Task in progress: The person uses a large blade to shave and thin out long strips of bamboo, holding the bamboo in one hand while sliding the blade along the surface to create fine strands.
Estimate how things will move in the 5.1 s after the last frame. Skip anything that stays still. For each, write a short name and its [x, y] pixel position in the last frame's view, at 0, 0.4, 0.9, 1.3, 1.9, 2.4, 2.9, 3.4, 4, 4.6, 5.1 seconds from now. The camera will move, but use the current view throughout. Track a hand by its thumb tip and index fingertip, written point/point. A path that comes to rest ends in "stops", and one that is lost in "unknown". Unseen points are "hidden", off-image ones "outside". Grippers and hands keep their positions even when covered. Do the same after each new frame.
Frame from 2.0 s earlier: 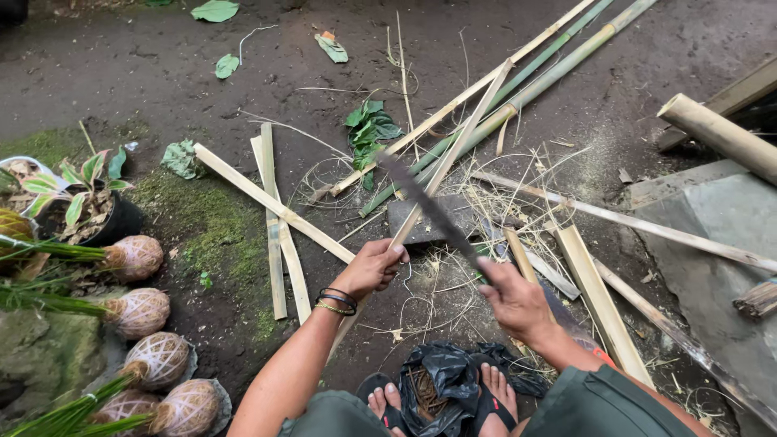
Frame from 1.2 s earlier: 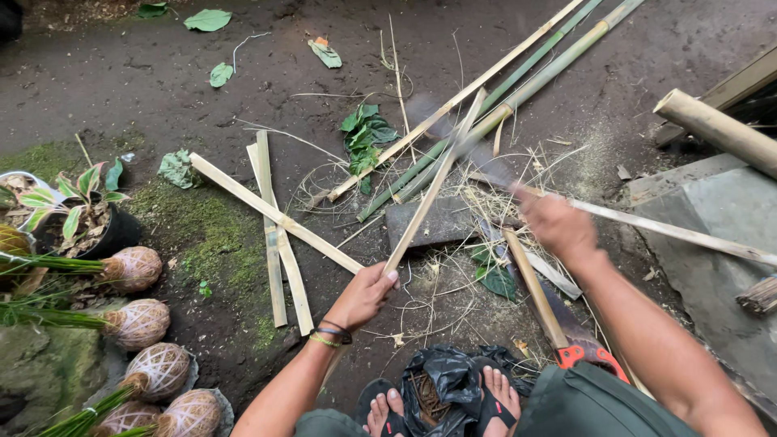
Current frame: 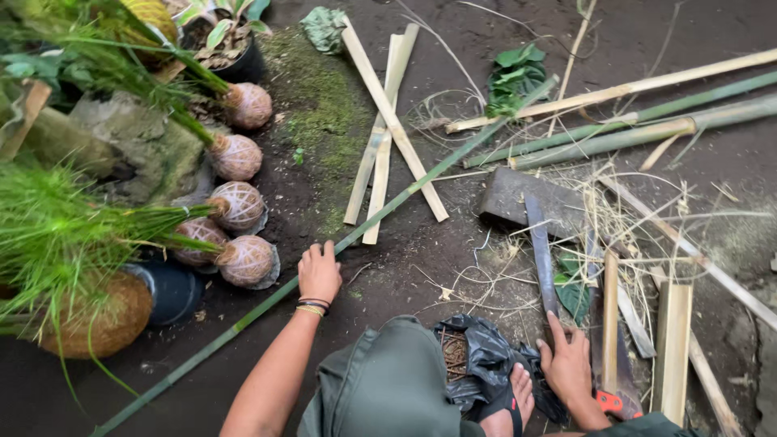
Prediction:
narrow green-backed bamboo strip: [346, 243] [348, 253] [330, 194] [383, 153] [382, 144] stops
long wide split bamboo strip: [613, 92] [613, 92] [613, 92] [613, 92] [613, 92] [614, 140] [561, 190] [563, 194] [570, 192] [613, 179] [608, 180]
left hand: [339, 264]/[331, 244] [326, 264]/[328, 258] [329, 196]/[331, 183] [400, 174]/[400, 161] [453, 142]/[459, 135] [405, 215]/[413, 213] [356, 266]/[357, 261] [459, 250]/[456, 233] [457, 346]/[440, 360] [606, 190]/[601, 172] [597, 187]/[593, 181]
right hand: [540, 344]/[550, 314] [538, 341]/[551, 311] [542, 337]/[554, 313] [545, 340]/[558, 319] [541, 342]/[557, 321] [540, 339]/[557, 318] [543, 340]/[562, 322] stops

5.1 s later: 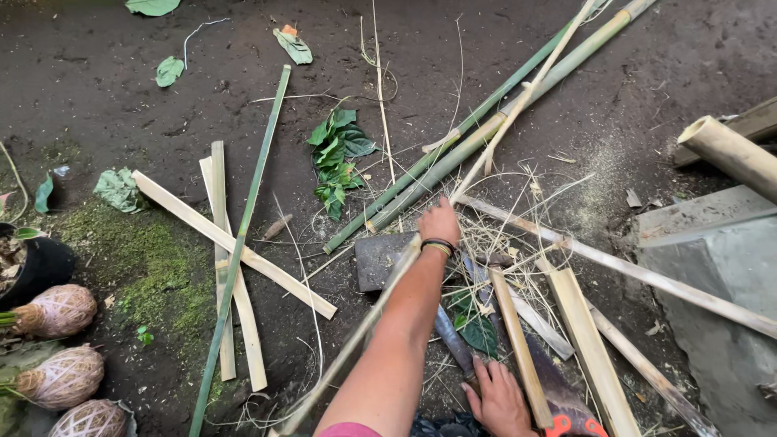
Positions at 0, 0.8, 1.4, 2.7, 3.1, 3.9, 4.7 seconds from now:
machete with dark blade: [452, 337] [450, 328] [447, 326] [434, 337] [464, 348] [431, 351] [434, 336]
long wide split bamboo strip: [452, 200] [385, 179] [246, 135] [189, 260] [186, 238] [122, 226] [117, 237]
left hand: [447, 210]/[442, 206] [297, 16]/[276, 35] [196, 5]/[206, 39] [136, 199]/[204, 180] [140, 187]/[210, 170] [82, 186]/[160, 181] [29, 186]/[119, 184]
right hand: [467, 387]/[476, 356] [475, 382]/[488, 365] [463, 406]/[469, 382] [458, 391]/[462, 387] [454, 391]/[459, 377] [451, 393]/[456, 389] [459, 403]/[460, 406]

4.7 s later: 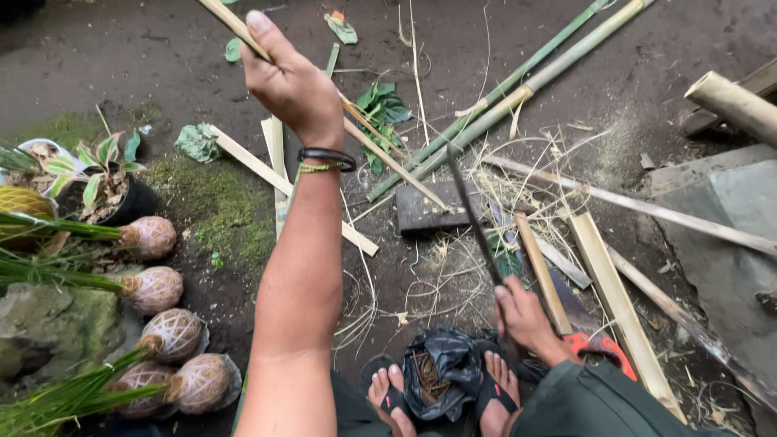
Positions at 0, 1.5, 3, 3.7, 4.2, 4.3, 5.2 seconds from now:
machete with dark blade: [478, 233] [487, 268] [513, 222] [485, 237] [514, 186] [523, 161] [425, 75]
long wide split bamboo strip: [285, 73] [267, 75] [394, 2] [387, 1] outside outside outside
left hand: [252, 19]/[286, 39] [224, 30]/[254, 36] outside outside outside outside outside
right hand: [499, 290]/[499, 297] [502, 305]/[508, 302] [504, 270]/[512, 268] [497, 281]/[503, 282] [526, 250]/[527, 250] [535, 234]/[537, 235] [433, 158]/[446, 151]

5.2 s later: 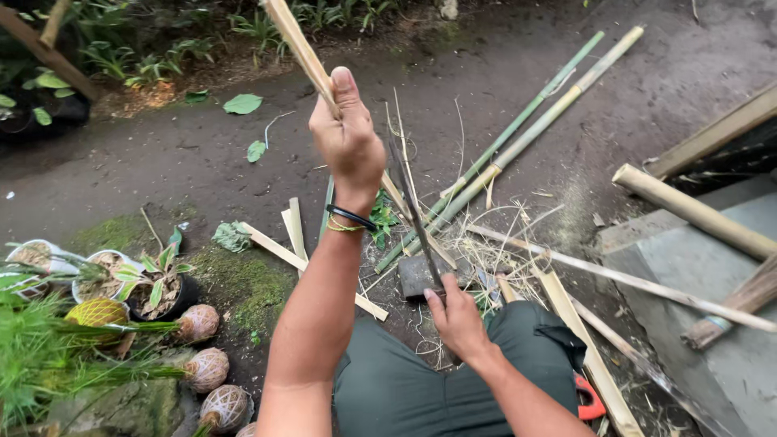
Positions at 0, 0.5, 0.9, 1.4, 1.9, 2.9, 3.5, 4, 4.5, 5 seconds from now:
machete with dark blade: [420, 228] [482, 197] [469, 250] [454, 246] [464, 265] [447, 251] [462, 264] [483, 299] [471, 292] [503, 201]
long wide split bamboo strip: [342, 115] [416, 111] [434, 107] [412, 125] [387, 142] [383, 141] [376, 122] [340, 127] [298, 146] [371, 128]
left hand: [339, 76]/[358, 117] [420, 61]/[429, 95] [442, 66]/[450, 101] [414, 90]/[424, 129] [389, 108]/[403, 144] [382, 107]/[390, 143] [362, 76]/[373, 127] [320, 79]/[341, 118] [271, 110]/[287, 142] [340, 79]/[359, 98]
right hand: [430, 290]/[439, 282] [466, 276]/[475, 277] [473, 303]/[481, 302] [461, 308]/[472, 304] [473, 322]/[482, 318] [457, 293]/[466, 288] [468, 301]/[475, 296] [473, 334]/[481, 327] [465, 320]/[469, 320] [518, 267]/[524, 271]

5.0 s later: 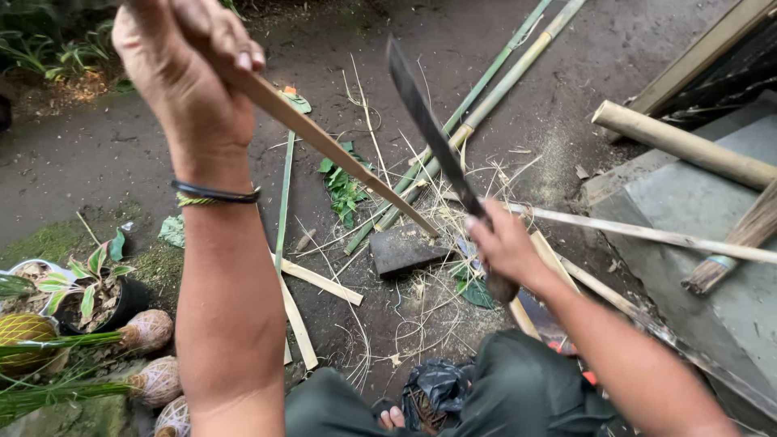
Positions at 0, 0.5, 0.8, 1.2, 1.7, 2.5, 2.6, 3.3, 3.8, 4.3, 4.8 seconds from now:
machete with dark blade: [444, 152] [437, 182] [407, 174] [395, 185] [416, 211] [454, 259] [451, 257] [412, 193] [456, 247] [456, 258] [446, 202]
long wide split bamboo strip: [218, 67] [372, 123] [373, 142] [350, 152] [340, 163] [330, 192] [325, 188] [382, 169] [374, 166] [359, 161] [382, 141]
left hand: outside/[197, 31] [373, 116]/[389, 110] [370, 123]/[387, 135] [343, 134]/[359, 140] [326, 149]/[345, 160] [311, 173]/[334, 188] [308, 173]/[330, 186] [378, 166]/[391, 179] [366, 161]/[383, 176] [333, 151]/[364, 158] [371, 133]/[382, 131]
right hand: [469, 222]/[478, 226] [467, 248]/[473, 247] [441, 246]/[454, 243] [436, 263]/[448, 260] [451, 270]/[460, 271] [464, 298]/[472, 293] [465, 301]/[471, 296] [460, 266]/[469, 262] [470, 292]/[477, 289] [468, 302]/[475, 301] [467, 270]/[475, 271]

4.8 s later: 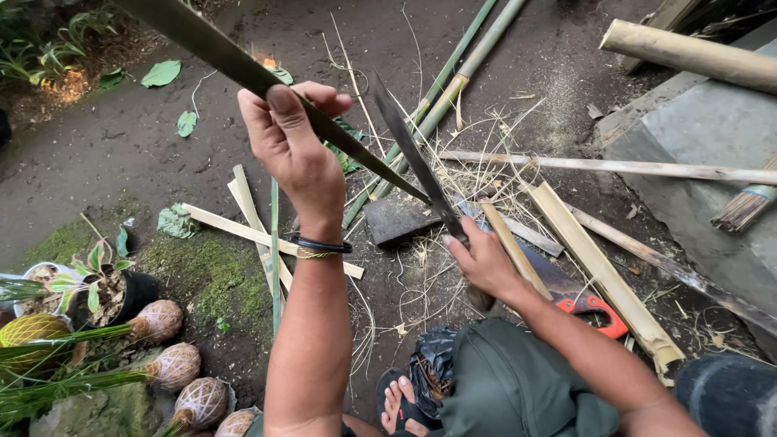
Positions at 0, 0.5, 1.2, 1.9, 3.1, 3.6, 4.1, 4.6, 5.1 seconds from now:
machete with dark blade: [421, 170] [422, 193] [453, 222] [365, 192] [463, 232] [465, 231] [459, 279] stops
long wide split bamboo strip: [297, 107] [281, 131] [247, 144] [282, 208] [310, 231] [260, 219] [366, 108] [412, 137] [412, 175]
left hand: [276, 98]/[300, 96] [260, 116]/[271, 117] [207, 135]/[212, 125] [289, 168]/[288, 183] [325, 195]/[319, 210] [270, 182]/[267, 198] [372, 73]/[367, 82] [440, 36]/[439, 35] [368, 298]/[360, 298]
right hand: [448, 240]/[457, 241] [448, 252]/[456, 252] [467, 258]/[473, 259] [437, 263]/[448, 251] [478, 267]/[486, 261] [486, 279]/[494, 275] [513, 284]/[518, 274] [403, 265]/[399, 239] [389, 205]/[396, 201]

